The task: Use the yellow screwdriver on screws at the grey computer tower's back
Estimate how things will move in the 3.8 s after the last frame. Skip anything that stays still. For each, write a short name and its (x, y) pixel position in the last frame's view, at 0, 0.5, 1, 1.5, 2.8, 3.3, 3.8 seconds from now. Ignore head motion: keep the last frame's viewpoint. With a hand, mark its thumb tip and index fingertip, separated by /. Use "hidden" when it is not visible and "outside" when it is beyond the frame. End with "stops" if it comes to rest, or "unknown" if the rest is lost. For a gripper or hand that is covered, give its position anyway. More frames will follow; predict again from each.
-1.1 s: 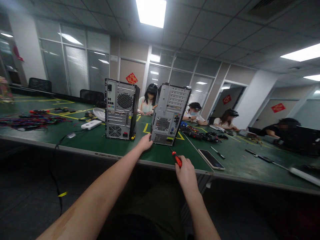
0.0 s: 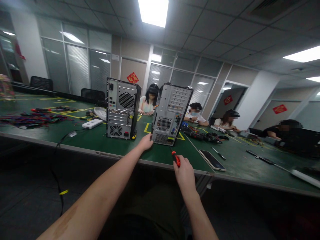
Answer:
red and black screwdriver: (174, 154) (174, 155) (174, 153) (174, 153) (190, 153) (186, 150) (181, 148)
left hand: (152, 141)/(154, 137) (152, 141)/(154, 137) (153, 140)/(155, 137) (152, 140)/(155, 137) (154, 140)/(156, 137) (154, 140)/(156, 135) (160, 136)/(158, 131)
right hand: (175, 162)/(176, 158) (175, 160)/(177, 157) (174, 158)/(176, 155) (174, 157)/(177, 157) (191, 155)/(195, 157) (178, 135)/(185, 134) (179, 129)/(180, 127)

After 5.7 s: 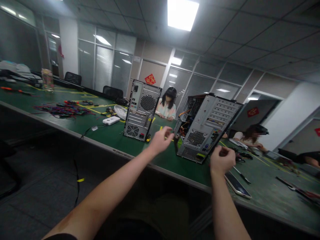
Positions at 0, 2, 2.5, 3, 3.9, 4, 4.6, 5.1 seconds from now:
small grey computer tower with two fan grilles: (142, 111) (162, 119) (172, 122) stops
yellow and black screwdriver: (149, 139) hidden hidden hidden (182, 155) (175, 150) (168, 141) (176, 151)
left hand: (172, 134)/(172, 129) (148, 120)/(148, 118) (138, 118)/(140, 119) (124, 133)/(124, 131) (138, 135)/(140, 133) (141, 137)/(144, 136) (144, 138)/(146, 140) (151, 137)/(150, 138)
right hand: (217, 146)/(218, 147) (168, 136)/(167, 135) (173, 144)/(170, 140) (166, 145)/(167, 143) (175, 157)/(177, 155) (170, 150)/(171, 151) (167, 142)/(169, 141) (175, 157)/(175, 154)

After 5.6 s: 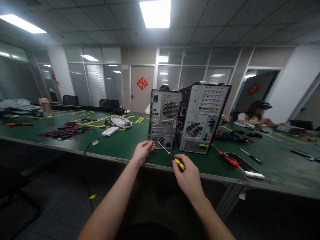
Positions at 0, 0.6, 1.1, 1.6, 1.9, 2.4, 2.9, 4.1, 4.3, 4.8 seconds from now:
yellow and black screwdriver: (171, 155) (169, 157) (168, 157) (164, 158) (160, 157) (159, 155) stops
left hand: (154, 141)/(154, 143) (153, 140)/(156, 143) (154, 141)/(156, 143) (155, 142)/(154, 142) (154, 141)/(153, 140) stops
right hand: (175, 161)/(174, 159) (173, 164)/(170, 161) (172, 163)/(169, 160) (167, 167)/(163, 160) (163, 165)/(159, 158) (161, 162)/(157, 156) (160, 161)/(156, 155) (159, 160)/(156, 153) stops

